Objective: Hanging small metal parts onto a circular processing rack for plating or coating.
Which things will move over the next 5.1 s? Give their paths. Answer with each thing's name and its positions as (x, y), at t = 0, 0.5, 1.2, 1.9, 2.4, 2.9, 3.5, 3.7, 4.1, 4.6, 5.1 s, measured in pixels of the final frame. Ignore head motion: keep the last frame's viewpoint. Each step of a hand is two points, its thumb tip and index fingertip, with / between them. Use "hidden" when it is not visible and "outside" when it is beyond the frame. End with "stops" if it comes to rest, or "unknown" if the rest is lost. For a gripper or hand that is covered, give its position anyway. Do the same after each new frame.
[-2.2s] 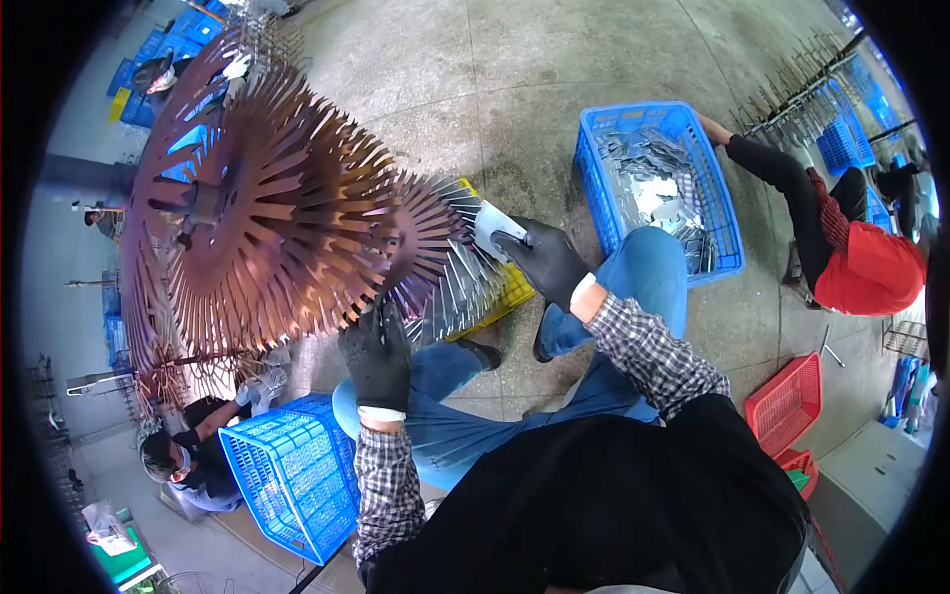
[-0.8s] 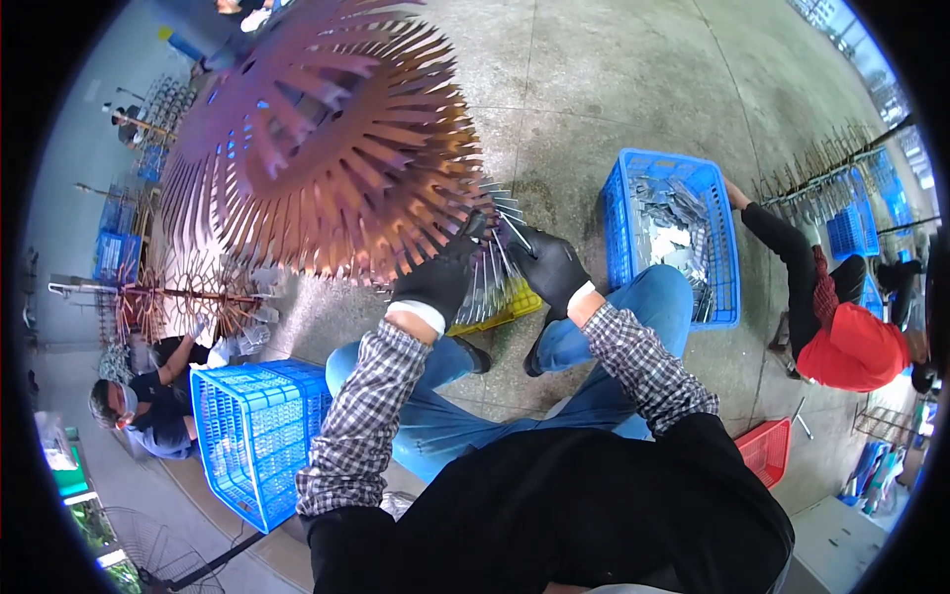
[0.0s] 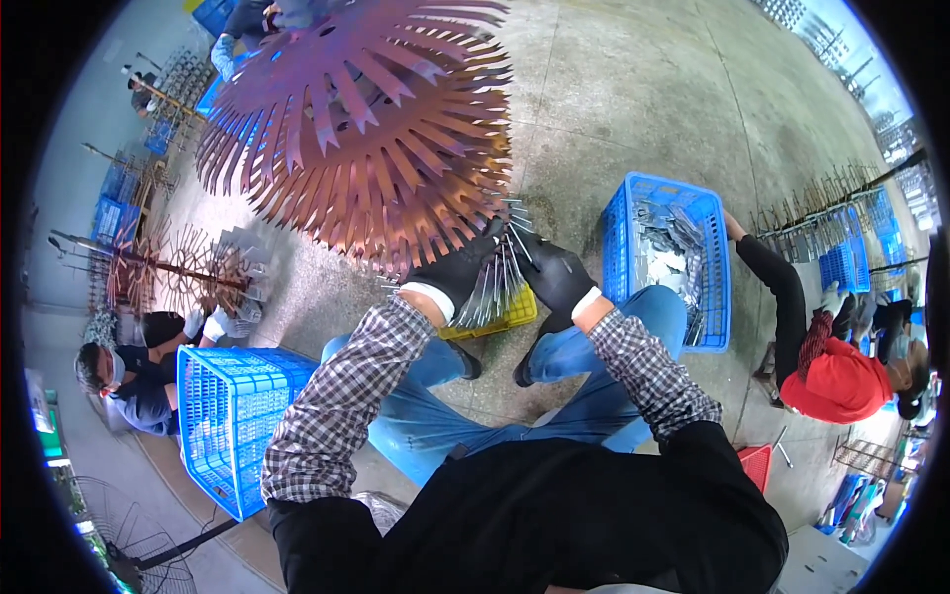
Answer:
copper-colored circular plating rack: (398, 153) (379, 162) (361, 176) (361, 174) (385, 164) (393, 156) (393, 156) (393, 156) (393, 156) (402, 169) (397, 170)
notched silver metal plate: hidden hidden hidden hidden (713, 254) (591, 261) (565, 324) (577, 266) (557, 255) (520, 240) (516, 234)
left hand: (479, 253)/(503, 223) (460, 274)/(476, 247) (416, 270)/(409, 262) (422, 281)/(412, 271) (403, 287)/(409, 264) (554, 332)/(562, 315) (542, 331)/(548, 353) (496, 297)/(508, 320) (441, 290)/(453, 291) (432, 292)/(441, 265) (431, 298)/(439, 271)
right hand: (528, 263)/(517, 234) (553, 265)/(552, 225) (657, 314)/(660, 318) (662, 330)/(666, 331) (721, 280)/(713, 280) (621, 299)/(605, 295) (579, 332)/(569, 305) (580, 283)/(579, 263) (565, 268)/(558, 270) (528, 254)/(528, 240) (523, 248)/(520, 231)

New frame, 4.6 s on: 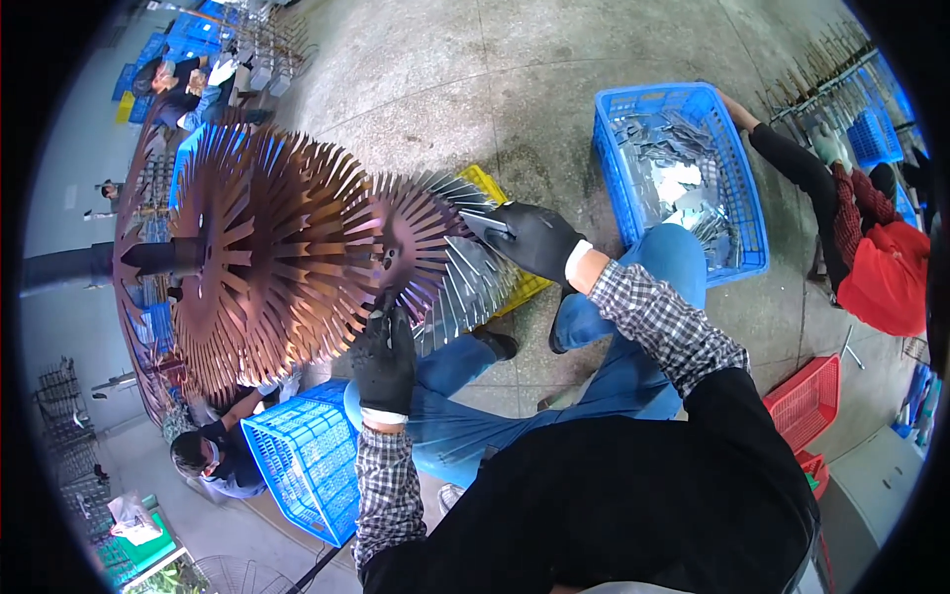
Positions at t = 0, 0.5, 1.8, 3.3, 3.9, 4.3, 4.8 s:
copper-colored circular plating rack: (297, 252) (292, 256) (289, 252) (308, 216) (318, 215) (290, 234) (312, 234)
notched silver metal plate: (485, 226) (475, 224) (477, 224) (490, 250) (495, 239) stops
left hand: (405, 324)/(401, 297) (407, 330)/(401, 303) (374, 293)/(360, 274) (396, 256)/(376, 248) (395, 259)/(380, 247) (426, 296)/(423, 264) (451, 272)/(458, 239)
right hand: (498, 238)/(495, 221) (486, 237)/(480, 218) (487, 240)/(478, 222) (491, 266)/(485, 246) (499, 259)/(493, 242) stops

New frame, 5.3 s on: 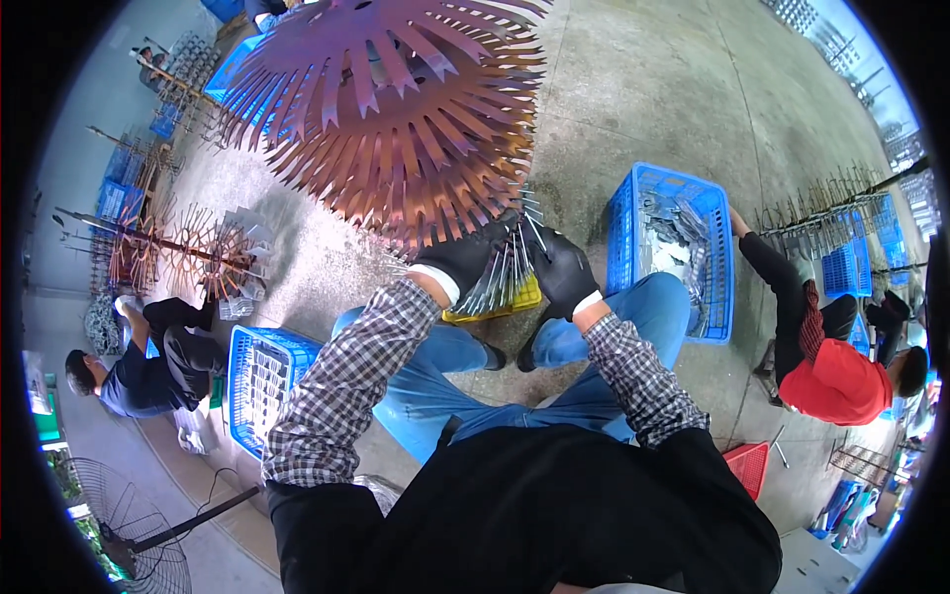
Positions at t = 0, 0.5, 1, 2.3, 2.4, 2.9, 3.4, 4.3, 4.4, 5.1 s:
copper-colored circular plating rack: (420, 141) (410, 132) (407, 121) (454, 130) (453, 131) (442, 134) (452, 134) (373, 128) (378, 118) (370, 171)
left hand: (506, 229)/(510, 208) (494, 246)/(513, 224) (493, 237)/(515, 216) (518, 220)/(519, 209) (521, 223)/(519, 210) (518, 229)/(524, 227) (516, 227)/(521, 209) (466, 245)/(476, 231) (454, 248)/(467, 228) (404, 265)/(411, 243)
right hand: (536, 249)/(530, 231) (531, 252)/(530, 223) (529, 251)/(526, 222) (550, 257)/(535, 226) (551, 257)/(537, 225) (548, 257)/(536, 225) (550, 258)/(535, 225) (648, 240)/(646, 220) (680, 234)/(674, 220) (672, 301)/(682, 299)

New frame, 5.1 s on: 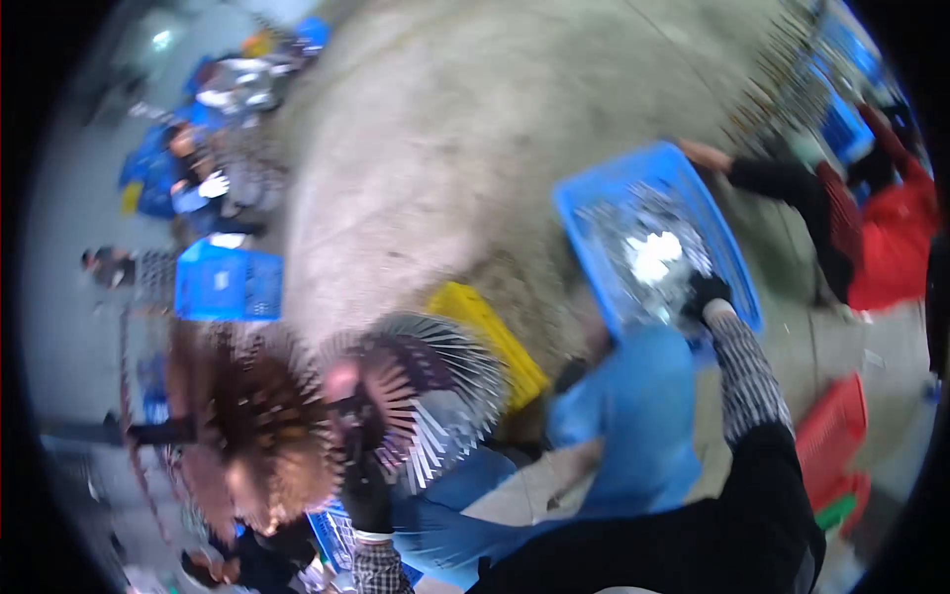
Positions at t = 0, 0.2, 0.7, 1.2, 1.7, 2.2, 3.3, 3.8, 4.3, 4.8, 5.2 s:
copper-colored circular plating rack: (282, 419) (270, 418) (276, 388) (259, 391) (259, 391) (259, 391) (276, 412) (282, 380) (293, 380) (295, 378) (287, 395)
notched silver metal plate: hidden (682, 306) (704, 260) (565, 371) (492, 450) (530, 461) (578, 347) (503, 398) (479, 399) stops
left hand: (369, 460)/(363, 439) (374, 459)/(365, 437) (389, 445)/(379, 431) (409, 520)/(407, 504) (481, 480)/(489, 462) (510, 487)/(503, 477) (339, 373)/(310, 378) (346, 380)/(330, 375) (387, 455)/(375, 438) (390, 456)/(385, 449) (398, 458)/(394, 442)
right hand: (690, 290)/(700, 278) (698, 295)/(701, 291) (719, 272)/(721, 273) (627, 396)/(611, 381) (551, 470)/(539, 432) (538, 470)/(522, 438) (585, 358)/(583, 347) (513, 414)/(510, 397) (486, 412)/(483, 391) stops

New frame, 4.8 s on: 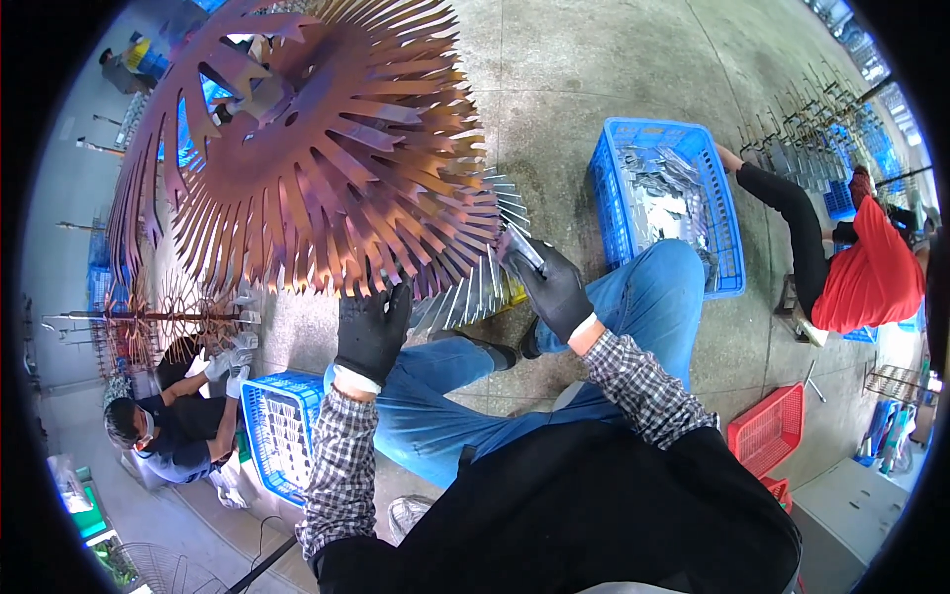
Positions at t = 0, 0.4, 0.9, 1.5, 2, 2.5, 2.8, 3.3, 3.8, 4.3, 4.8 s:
copper-colored circular plating rack: (349, 166) (352, 166) (363, 166) (381, 160) (394, 150) (398, 148) (381, 162) (358, 177) (348, 195) (358, 180) (346, 160)
notched silver metal plate: hidden hidden hidden hidden hidden hidden hidden hidden (673, 257) (701, 264) (653, 223)
left hand: (405, 294)/(401, 285) (427, 287)/(428, 267) (439, 274)/(458, 237) (474, 250)/(488, 218) (495, 246)/(500, 232) (498, 230)/(498, 222) (478, 253)/(484, 230) (415, 281)/(430, 242) (390, 281)/(397, 252) (415, 271)/(428, 240) (468, 304)/(481, 279)
right hand: (520, 266)/(521, 246) (521, 265)/(520, 244) (521, 264)/(517, 240) (521, 263)/(513, 236) (528, 261)/(518, 233) (527, 262)/(517, 233) (520, 274)/(507, 233) (619, 222)/(621, 189) (681, 262)/(684, 256) (714, 251)/(713, 247) (683, 259)/(688, 222)

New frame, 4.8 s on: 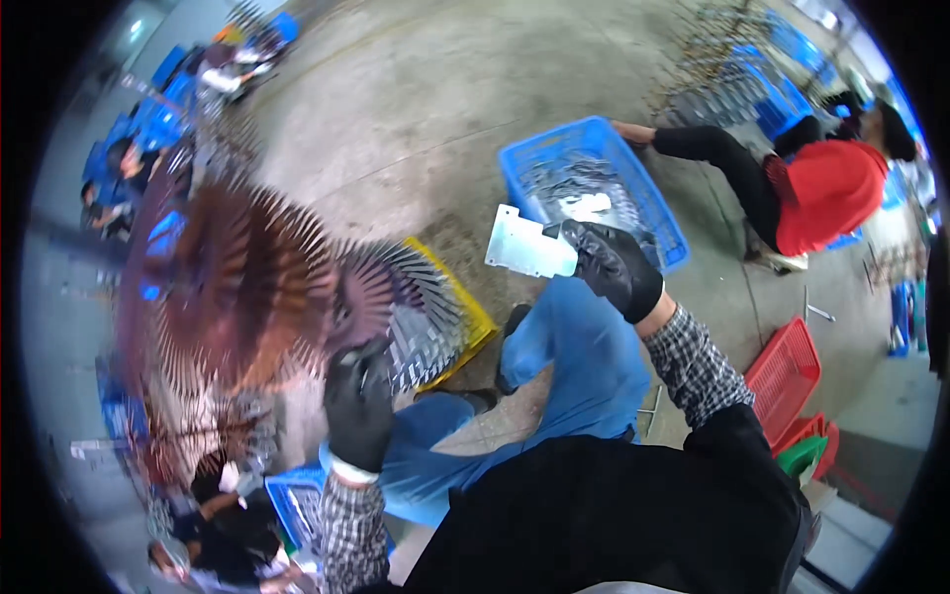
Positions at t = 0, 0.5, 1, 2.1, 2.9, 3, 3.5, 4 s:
copper-colored circular plating rack: (267, 294) (267, 294) (259, 286) (259, 286) (283, 285) (284, 283) (291, 288) (291, 273)
notched silver metal plate: (528, 245) (470, 406) (459, 301) (432, 297) (430, 296) (430, 295) (430, 297) (422, 294)
left hand: (382, 372)/(386, 349) (456, 419)/(457, 408) (368, 357)/(361, 330) (377, 356)/(375, 318) (406, 321)/(406, 289) (407, 318)/(408, 287) (408, 318)/(407, 292) (413, 313)/(416, 287)
right hand: (573, 265)/(562, 230) (500, 411)/(484, 399) (464, 306)/(462, 295) (435, 309)/(429, 291) (434, 308)/(423, 290) (434, 306)/(426, 288) (436, 307)/(423, 287) (433, 309)/(414, 284)

